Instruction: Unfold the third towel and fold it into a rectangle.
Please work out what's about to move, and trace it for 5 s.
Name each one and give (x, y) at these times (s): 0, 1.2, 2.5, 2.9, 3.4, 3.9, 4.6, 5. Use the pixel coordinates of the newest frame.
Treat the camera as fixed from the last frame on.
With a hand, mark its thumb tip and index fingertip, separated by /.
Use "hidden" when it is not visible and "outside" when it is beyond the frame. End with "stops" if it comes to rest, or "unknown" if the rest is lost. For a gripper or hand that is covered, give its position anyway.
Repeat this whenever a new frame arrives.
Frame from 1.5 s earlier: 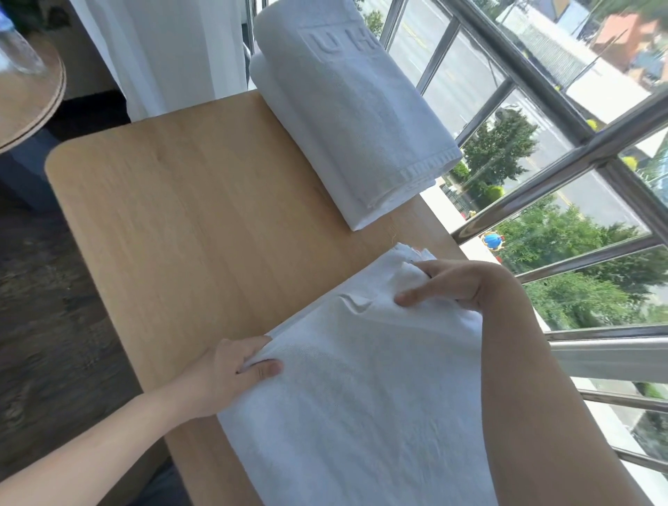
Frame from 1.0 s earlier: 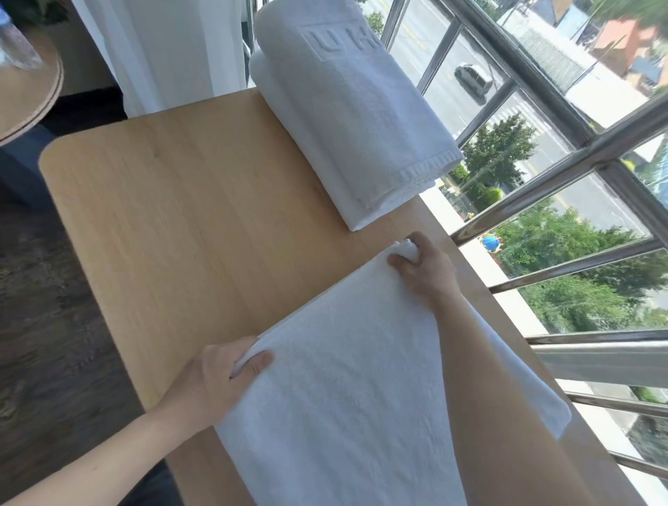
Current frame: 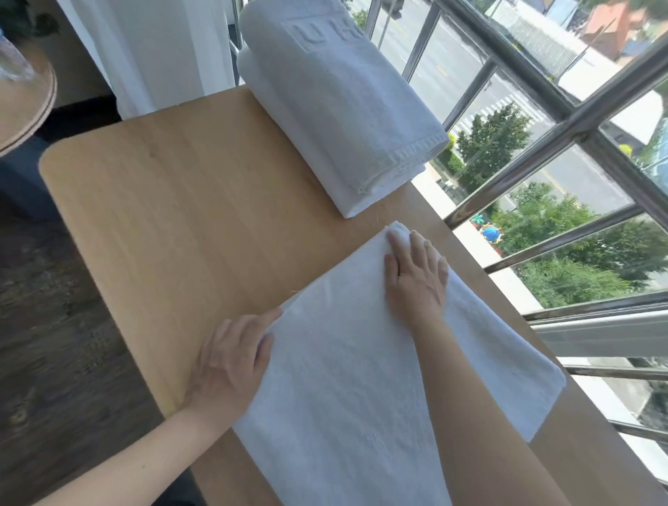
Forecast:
thick white bath towel: (391, 365) (422, 400) stops
left hand: (267, 333)/(277, 311) (355, 314)/(361, 268) (394, 406)/(419, 360) (395, 403)/(419, 358) (397, 392)/(423, 359) (392, 398)/(422, 371) (440, 291)/(461, 268) (388, 373)/(413, 331)
right hand: (392, 255)/(393, 233) (431, 364)/(460, 332) (512, 378)/(542, 360) (510, 413)/(551, 401) (439, 452)/(483, 441) (448, 468)/(485, 466) (369, 392)/(418, 381) (378, 396)/(420, 379)

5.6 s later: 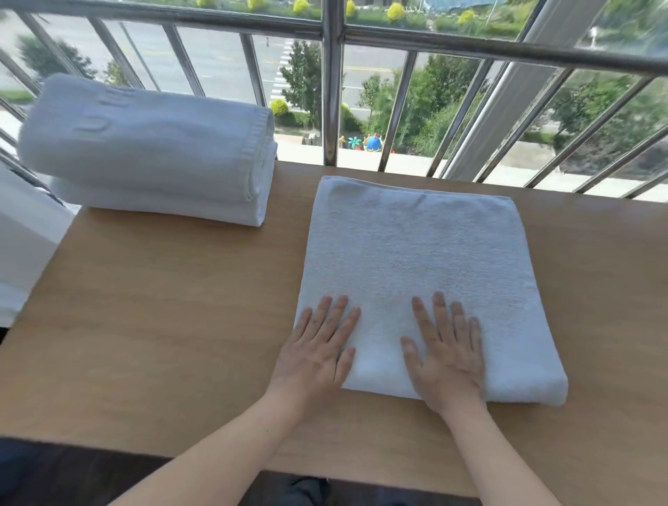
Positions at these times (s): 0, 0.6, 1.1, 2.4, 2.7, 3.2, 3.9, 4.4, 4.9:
thick white bath towel: (426, 287) (426, 287) (423, 300) (422, 225) (420, 223) (422, 212) (424, 218) stops
left hand: (350, 342)/(353, 302) (352, 394)/(342, 342) (345, 389)/(331, 351) (342, 188)/(328, 230) (344, 188)/(327, 228) (338, 179)/(318, 219) (416, 207)/(409, 176) (367, 193)/(348, 166) (412, 207)/(405, 178)
right hand: (408, 338)/(421, 298) (461, 405)/(475, 348) (452, 383)/(448, 349) (445, 193)/(451, 192) (440, 193)/(446, 197) (428, 158)/(439, 182) (418, 194)/(411, 172) (479, 200)/(486, 176) (438, 206)/(437, 180)

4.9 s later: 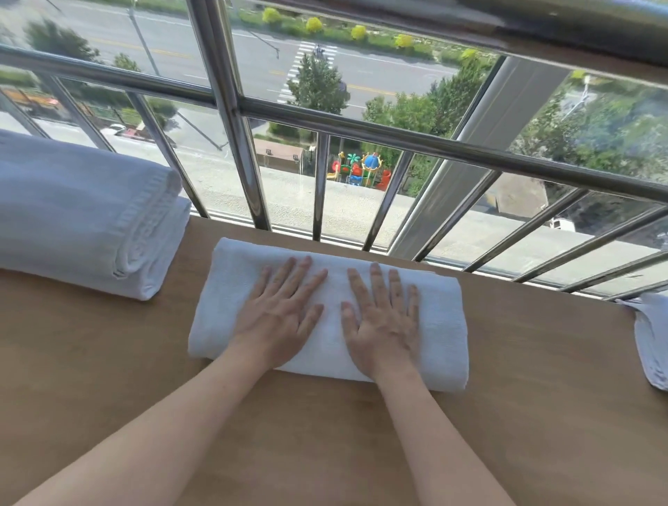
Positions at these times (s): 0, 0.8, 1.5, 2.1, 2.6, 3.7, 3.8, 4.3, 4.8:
thick white bath towel: (330, 315) (340, 317) (223, 263) outside outside outside stops
left hand: (316, 303)/(319, 263) (276, 272)/(237, 243) (122, 176)/(67, 123) outside outside outside outside outside outside
right hand: (350, 302)/(357, 266) (416, 286)/(442, 274) (359, 206)/(395, 186) (24, 68)/(105, 63) (95, 129)/(156, 132) outside/(28, 104) outside/(48, 109) outside/(1, 97) (84, 151)/(127, 129)

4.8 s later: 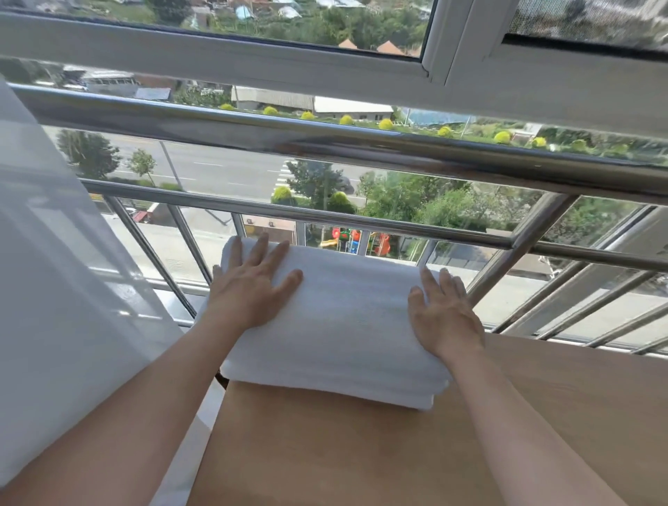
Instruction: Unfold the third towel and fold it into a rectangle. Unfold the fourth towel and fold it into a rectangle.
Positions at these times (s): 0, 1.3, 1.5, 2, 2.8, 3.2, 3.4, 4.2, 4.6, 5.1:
left hand: (299, 270)/(284, 237) outside outside outside outside outside outside outside outside outside/(602, 464)
right hand: (416, 288)/(425, 265) outside outside outside outside outside outside outside outside outside

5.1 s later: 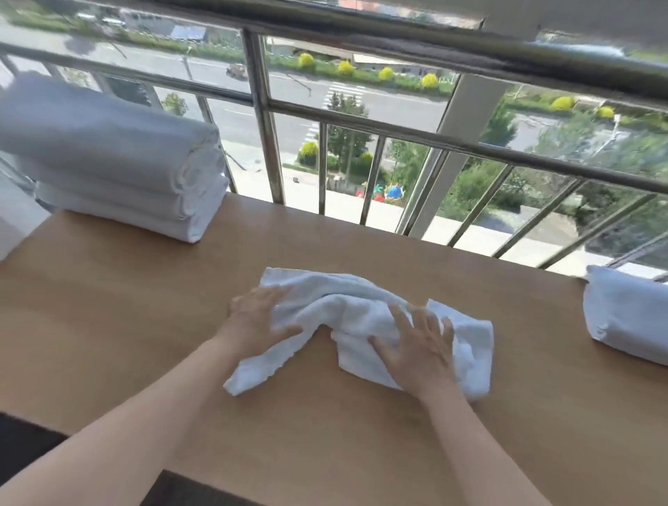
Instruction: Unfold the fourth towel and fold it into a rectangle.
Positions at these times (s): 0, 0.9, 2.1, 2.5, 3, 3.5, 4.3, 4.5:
small white hand towel: (360, 326) (354, 320) (318, 327) (312, 325) (305, 323) (300, 319) (300, 311) (303, 311)
left hand: (301, 321)/(291, 283) (275, 285)/(272, 280) (246, 261)/(247, 262) (245, 268)/(240, 268) (230, 283)/(234, 281) (217, 295)/(217, 282) (253, 358)/(274, 336) (252, 361)/(281, 337)
right hand: (373, 334)/(390, 303) (284, 312)/(282, 314) (267, 364)/(284, 366) (274, 379)/(274, 385) (278, 372)/(280, 381) (268, 382)/(280, 389) (324, 393)/(331, 403) (368, 403)/(372, 409)

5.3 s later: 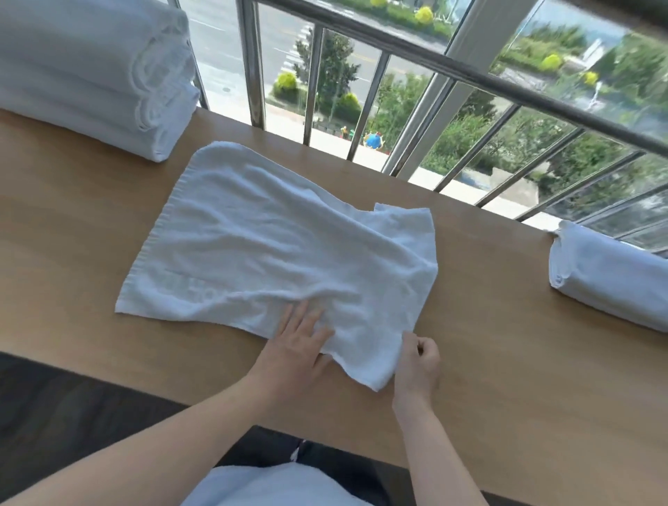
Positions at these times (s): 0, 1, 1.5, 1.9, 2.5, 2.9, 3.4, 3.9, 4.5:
small white hand towel: (292, 256) (316, 272) (328, 272) (352, 277) (375, 294) (378, 300) (379, 301) (396, 300) (363, 291)
left hand: (333, 349)/(333, 324) (380, 357)/(362, 352) (380, 359)/(357, 369) (413, 363)/(399, 357) (457, 374)/(436, 364) (453, 377)/(456, 376) (477, 380)/(462, 385) (456, 390)/(452, 400) (410, 328)/(409, 301)
right hand: (407, 336)/(409, 354) (413, 245)/(410, 219) (425, 232)/(429, 231) (449, 236)/(460, 238) (454, 259)/(451, 262) (473, 259)/(473, 262) (507, 263)/(496, 243) (460, 344)/(476, 311) (452, 339)/(466, 313)

